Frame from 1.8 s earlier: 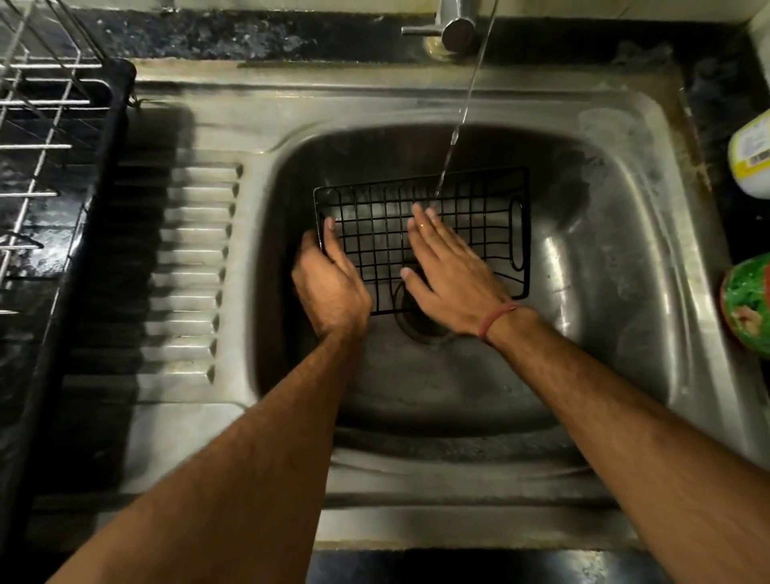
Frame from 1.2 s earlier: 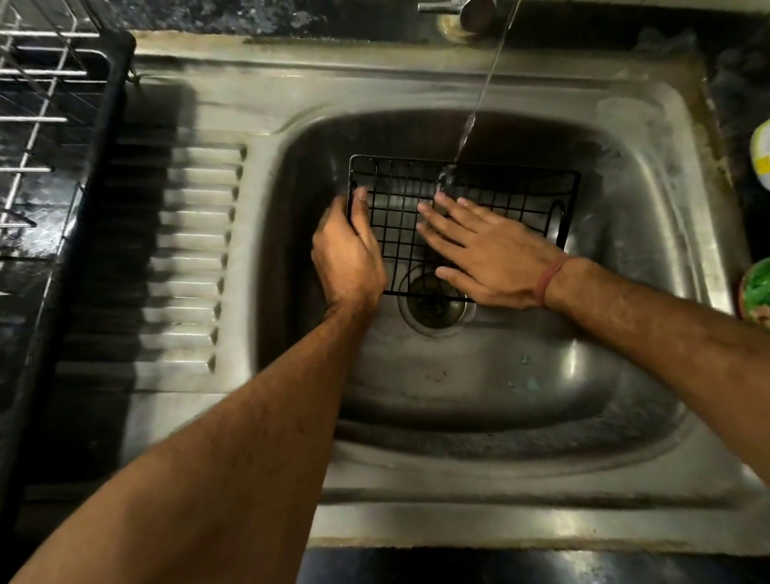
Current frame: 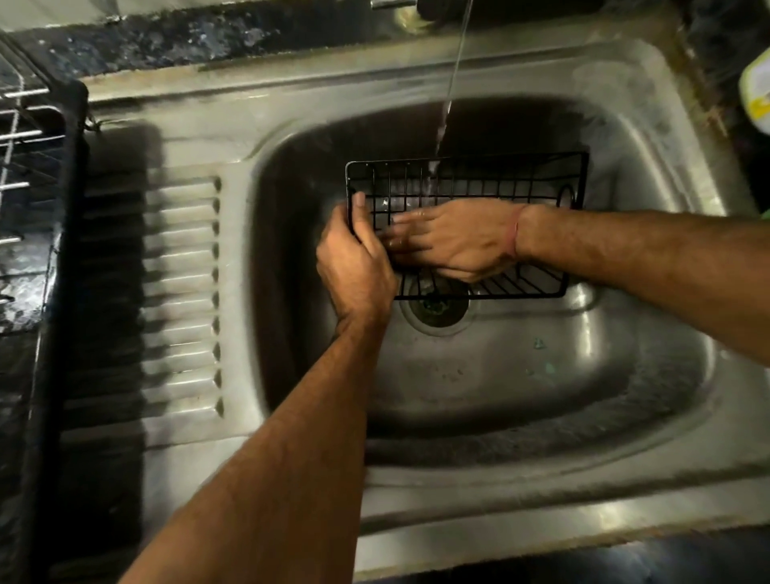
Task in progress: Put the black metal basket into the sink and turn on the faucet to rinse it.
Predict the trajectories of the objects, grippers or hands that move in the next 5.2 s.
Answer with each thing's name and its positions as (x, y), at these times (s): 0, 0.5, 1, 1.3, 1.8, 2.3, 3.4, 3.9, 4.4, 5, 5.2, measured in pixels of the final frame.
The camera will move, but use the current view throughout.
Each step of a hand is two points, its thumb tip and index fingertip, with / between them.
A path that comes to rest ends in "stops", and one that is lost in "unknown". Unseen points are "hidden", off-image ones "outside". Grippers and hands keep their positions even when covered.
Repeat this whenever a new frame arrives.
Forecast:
black wire basket: (467, 226) (468, 222) (464, 220) (435, 224) (413, 232) (414, 228) (417, 249) (436, 272) (425, 266) (390, 277) (394, 266)
left hand: (350, 197)/(362, 213) (351, 198)/(362, 212) (348, 199)/(360, 207) (323, 215)/(336, 227) (304, 227)/(313, 242) (306, 216)/(318, 235) (379, 211)/(366, 219) (378, 263)/(378, 240) (385, 287)/(382, 275) (340, 301)/(343, 282) (339, 295)/(342, 267)
right hand: (420, 265)/(377, 248) (412, 269)/(404, 205) (450, 230)/(448, 190) (418, 266)/(444, 200) (421, 242)/(437, 186) (398, 264)/(434, 197) (404, 300)/(411, 227) (413, 240)/(437, 230) (389, 273)/(403, 225) (400, 278)/(404, 235) (414, 275)/(424, 230)

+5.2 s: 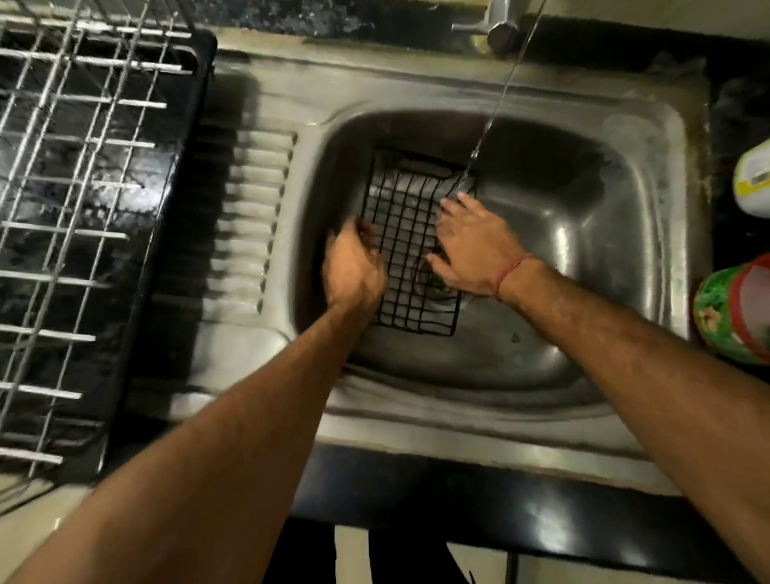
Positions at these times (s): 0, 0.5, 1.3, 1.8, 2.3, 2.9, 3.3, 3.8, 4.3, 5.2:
black wire basket: (414, 242) (411, 233) (420, 223) (413, 226) (416, 225) (420, 220) (408, 227) (430, 246) (447, 244) (450, 239)
left hand: (364, 253)/(372, 231) (377, 233)/(370, 194) (400, 249)/(380, 200) (387, 242)/(371, 209) (384, 239)/(367, 215) (386, 240)/(367, 217) (383, 237)/(360, 232) (439, 245)/(379, 259) (430, 207)/(355, 220) (423, 221)/(362, 231)
right hand: (428, 254)/(447, 219) (428, 261)/(427, 227) (446, 250)/(438, 213) (442, 250)/(430, 207) (442, 241)/(435, 212) (452, 272)/(442, 240) (472, 269)/(447, 214) (484, 247)/(475, 226) (456, 210)/(454, 203) (419, 194)/(415, 191)

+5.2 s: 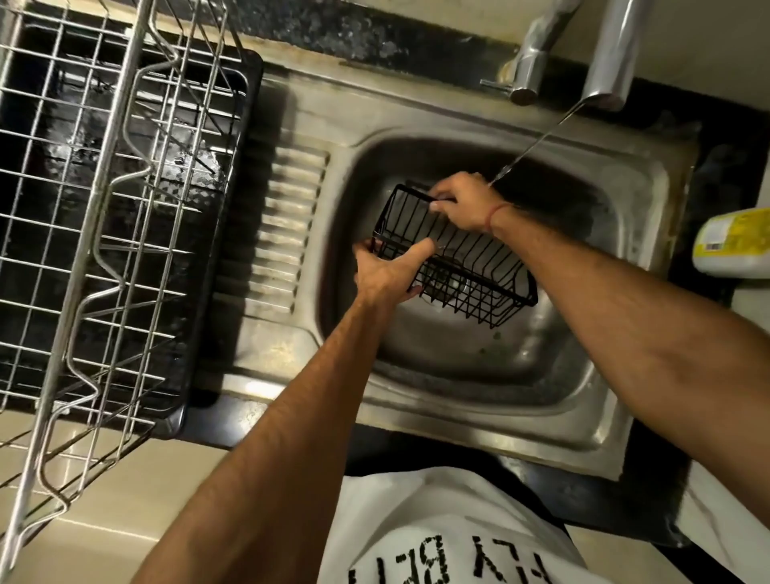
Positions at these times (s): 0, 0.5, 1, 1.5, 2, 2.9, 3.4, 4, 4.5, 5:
black wire basket: (454, 254) (442, 245) (447, 254) (450, 249) (446, 257) (422, 247) (408, 236) (413, 233) (411, 232) (428, 243)
left hand: (432, 245)/(378, 237) (388, 212)/(383, 248) (373, 259)/(386, 282) (380, 264)/(396, 289) (388, 281)/(402, 299) (389, 244)/(369, 255) (399, 228)/(362, 222) (400, 232)/(353, 217) (395, 232)/(367, 226) (403, 243)/(368, 234)
right hand: (432, 208)/(428, 202) (489, 209)/(485, 211) (437, 222)/(448, 214) unknown

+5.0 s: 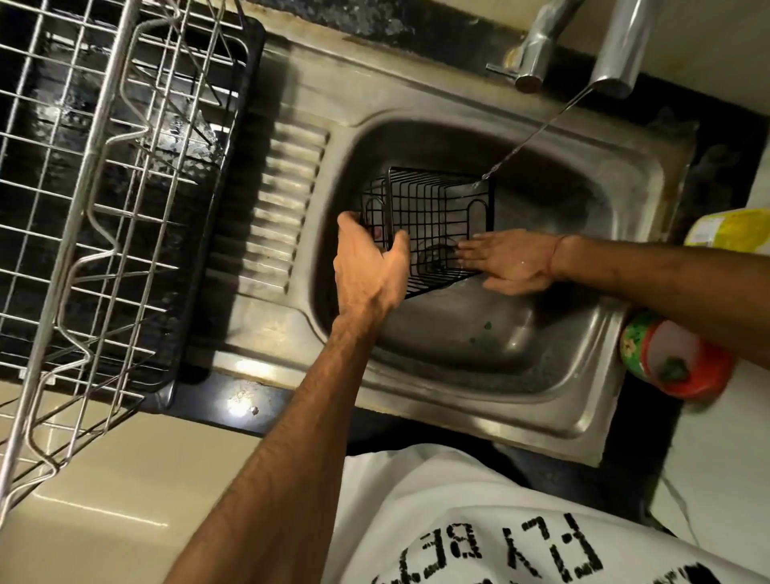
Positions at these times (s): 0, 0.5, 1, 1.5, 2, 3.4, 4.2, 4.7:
black wire basket: (425, 229) (425, 230) (482, 242) (506, 253) (475, 265) (417, 218) (439, 206) (428, 212)
left hand: (400, 226)/(365, 216) (381, 234)/(356, 232) (426, 218)/(414, 250) (444, 212)/(429, 231) (429, 248)/(451, 257) (407, 222)/(351, 160) (438, 203)/(379, 137) (423, 209)/(363, 150)
right hand: (476, 284)/(459, 256) (463, 274)/(445, 266) (501, 293)/(489, 280) (498, 310)/(484, 293) (431, 239)/(429, 255) (470, 253)/(444, 208) (488, 306)/(451, 259) (512, 259)/(482, 200)

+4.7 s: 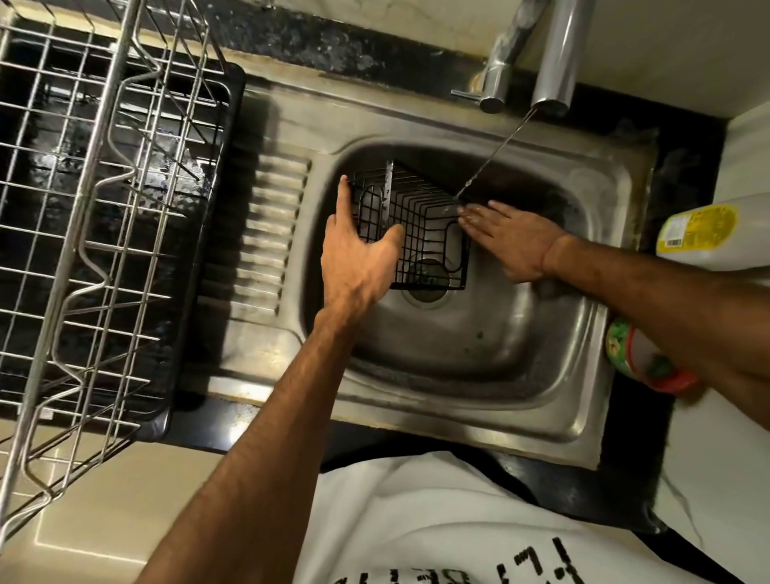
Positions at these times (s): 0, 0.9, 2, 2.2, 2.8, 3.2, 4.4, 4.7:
black wire basket: (410, 229) (387, 234) (402, 224) (416, 221) (476, 251) (481, 254) (487, 287) (495, 278)
left hand: (402, 226)/(342, 175) (376, 234)/(308, 192) (381, 221)/(327, 169) (400, 216)/(350, 158) (425, 217)/(418, 202) (418, 257)/(410, 237) (417, 243)/(424, 239) (414, 246)/(409, 241)
right hand: (496, 269)/(462, 214) (473, 276)/(431, 248) (458, 260)/(431, 218) (459, 293)/(429, 245) (477, 315)/(474, 275) (435, 246)/(436, 229) (422, 228)/(439, 231) (408, 216)/(421, 224)

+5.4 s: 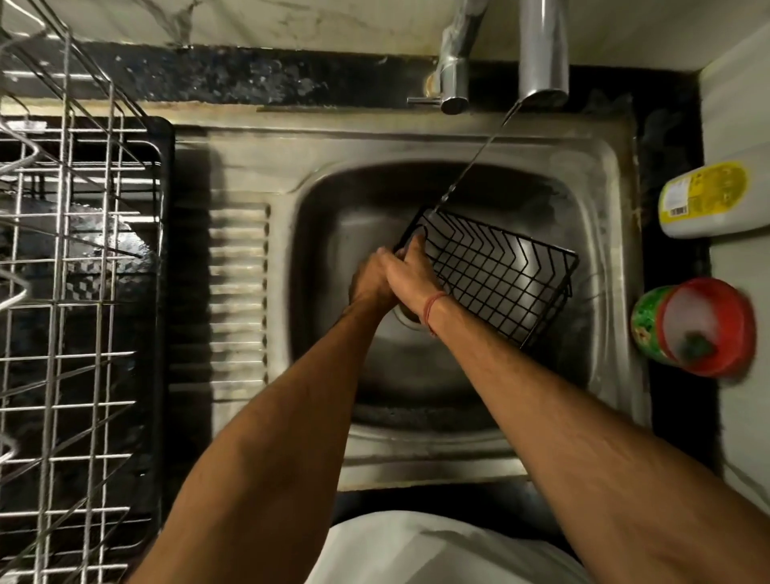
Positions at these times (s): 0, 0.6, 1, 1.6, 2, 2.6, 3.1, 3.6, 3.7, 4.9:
black wire basket: (485, 277) (489, 278) (491, 281) (480, 252) (474, 244) (481, 233) (457, 236) (434, 241) (432, 244) (408, 276)
left hand: (403, 259)/(399, 265) (421, 231)/(405, 248) (410, 241)/(405, 249) (402, 244)/(398, 262) (383, 235)/(389, 233) (384, 222)/(388, 241) (381, 259)/(384, 256) (359, 271)/(352, 265) (357, 271)/(349, 267) (415, 314)/(362, 262)
right hand: (384, 251)/(418, 234) (401, 230)/(403, 249) (414, 228)/(446, 214) (403, 231)/(420, 210) (386, 229)/(409, 209) (379, 207)/(392, 232) (401, 313)/(426, 314) (468, 291)/(447, 279) (457, 285)/(433, 273) (413, 285)/(408, 228)

